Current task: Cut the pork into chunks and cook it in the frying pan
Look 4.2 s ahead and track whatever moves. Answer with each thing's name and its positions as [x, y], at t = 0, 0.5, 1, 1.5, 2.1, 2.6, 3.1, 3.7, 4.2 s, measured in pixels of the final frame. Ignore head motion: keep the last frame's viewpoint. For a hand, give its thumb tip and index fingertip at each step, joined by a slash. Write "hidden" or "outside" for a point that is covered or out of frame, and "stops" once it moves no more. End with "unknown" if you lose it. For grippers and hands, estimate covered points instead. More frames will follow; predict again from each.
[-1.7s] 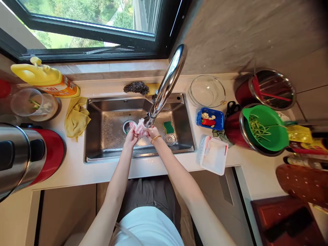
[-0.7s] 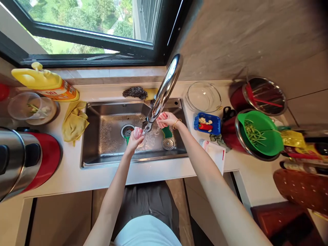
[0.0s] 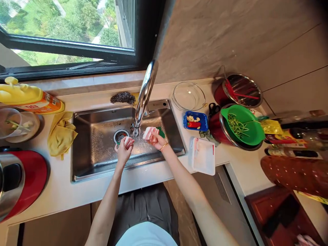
black cleaver: [282, 214] [282, 214] [282, 214] [282, 214] [282, 214] [282, 214] [282, 214] [282, 214] [276, 220]
wide pork belly strip: [128, 142] [128, 143] [128, 143] [124, 147] [119, 145] [120, 150] [236, 198] [275, 224] [281, 221]
pork belly strip: [152, 137] [152, 149] [149, 149] [145, 156] [138, 152] [159, 168] outside outside outside
pork belly strip: [149, 132] [152, 143] [148, 143] [144, 148] [138, 146] [162, 160] outside outside outside
right hand: [149, 132]/[149, 132] [147, 145]/[153, 144] [144, 149]/[149, 146] [143, 153]/[144, 150] [136, 152]/[139, 150] [169, 161]/[167, 164] outside outside [276, 243]/[280, 242]

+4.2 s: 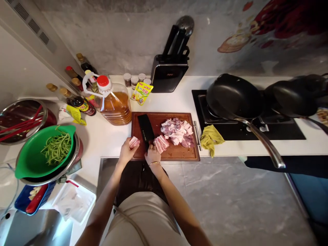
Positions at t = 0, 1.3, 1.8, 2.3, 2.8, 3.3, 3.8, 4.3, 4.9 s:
black cleaver: [146, 130] [186, 140] [182, 140] [177, 143] [175, 144] [172, 149] [174, 146] [166, 155] [164, 156]
wide pork belly strip: [134, 142] [151, 125] stops
pork belly strip: [159, 146] [159, 146] [162, 145] [155, 146] [154, 144] [155, 143] [156, 148] [153, 150] [152, 150]
pork belly strip: [163, 141] [163, 141] [164, 141] [156, 141] [151, 137] [146, 130] stops
left hand: [138, 144]/[135, 140] [158, 134]/[151, 125] [170, 147]/[160, 138] [159, 147]/[155, 132] [151, 139]/[148, 134] [159, 143]/[157, 137] [160, 152]/[155, 144] [157, 152]/[154, 149] [157, 152]/[154, 150]
right hand: [147, 153]/[149, 147] [188, 158]/[192, 165] [192, 160]/[194, 163] [191, 161]/[192, 163] [187, 161]/[189, 164] [182, 161]/[183, 164] [186, 158]/[184, 162] [180, 167]/[181, 169] [178, 168]/[179, 169]

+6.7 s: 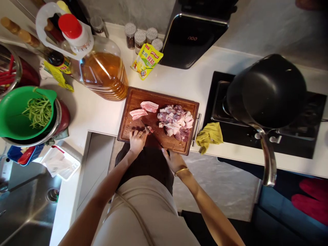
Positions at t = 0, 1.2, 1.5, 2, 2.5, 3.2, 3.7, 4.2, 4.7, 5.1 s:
black cleaver: [155, 138] [156, 139] [158, 135] [151, 135] [163, 138] [153, 145] [149, 137] [153, 145] [148, 133] [163, 139]
right hand: [163, 149]/[164, 153] [164, 151]/[166, 151] [167, 150]/[166, 149] [159, 147]/[161, 149] [169, 150]/[168, 150] [161, 160]/[161, 162] [158, 151]/[158, 154] [161, 159]/[162, 162] [157, 148]/[158, 149] [168, 151]/[167, 154]

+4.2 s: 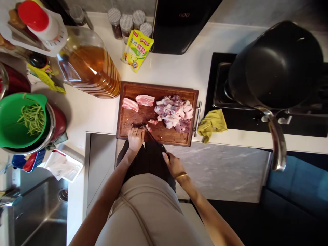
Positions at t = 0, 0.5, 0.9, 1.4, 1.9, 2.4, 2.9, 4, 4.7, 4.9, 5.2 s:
black cleaver: [154, 140] [147, 129] [163, 133] [146, 133] [147, 133] [149, 138] [152, 133] [144, 135] [138, 132] [150, 143] [138, 132]
pork belly strip: [140, 130] [139, 129] [139, 130] [136, 132] [136, 132] [135, 132] [136, 132] [133, 133] stops
left hand: [143, 131]/[144, 131] [144, 132]/[144, 132] [144, 135]/[142, 130] [140, 135]/[139, 133] [139, 134]/[141, 132] [137, 133]/[139, 133] [140, 134]/[140, 130] [137, 134]/[136, 134] stops
right hand: [163, 153]/[164, 157] [157, 143]/[159, 143] [169, 145]/[169, 147] [156, 150]/[159, 153] [156, 148]/[158, 152] [158, 150]/[162, 151] [161, 146]/[162, 148] [156, 152]/[159, 154] [148, 145]/[152, 147] [159, 155]/[163, 157] [148, 144]/[152, 145]

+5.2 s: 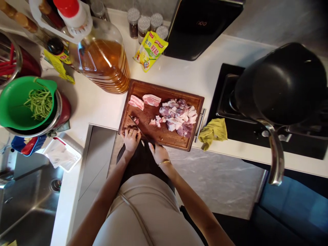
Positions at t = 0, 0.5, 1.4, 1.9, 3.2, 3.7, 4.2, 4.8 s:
black cleaver: [141, 130] [159, 133] [152, 137] [142, 122] hidden [172, 124] [155, 128] [169, 127]
pork belly strip: [135, 129] [139, 128] [140, 128] [138, 128] [153, 120] [159, 120] stops
pork belly strip: [136, 103] [136, 103] [136, 103] [136, 103] [136, 103] [138, 103] [134, 120] [139, 127]
left hand: [139, 133]/[139, 132] [145, 130]/[143, 128] [141, 129]/[141, 129] [141, 129]/[140, 130] [153, 118]/[155, 115] [137, 108]/[141, 99] [136, 123]/[134, 120] [153, 133]/[154, 134]
right hand: [149, 143]/[152, 145] [167, 148]/[167, 150] [161, 150]/[162, 155] [149, 136]/[150, 137] unknown

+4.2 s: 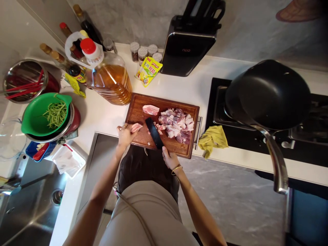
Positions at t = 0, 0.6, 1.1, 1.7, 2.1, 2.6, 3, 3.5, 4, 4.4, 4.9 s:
black cleaver: [154, 135] [166, 134] [174, 135] [184, 137] [176, 136] [152, 141] [153, 143] [142, 127] [146, 131] [149, 132] [153, 137]
pork belly strip: [135, 128] [139, 134] [139, 128] [139, 133] [139, 135] [140, 134] stops
left hand: [137, 130]/[134, 127] [152, 139]/[154, 140] [150, 128]/[152, 123] [146, 136]/[144, 129] [158, 123]/[160, 120] [144, 136]/[141, 130] stops
right hand: [164, 146]/[162, 157] [174, 150]/[171, 155] unknown

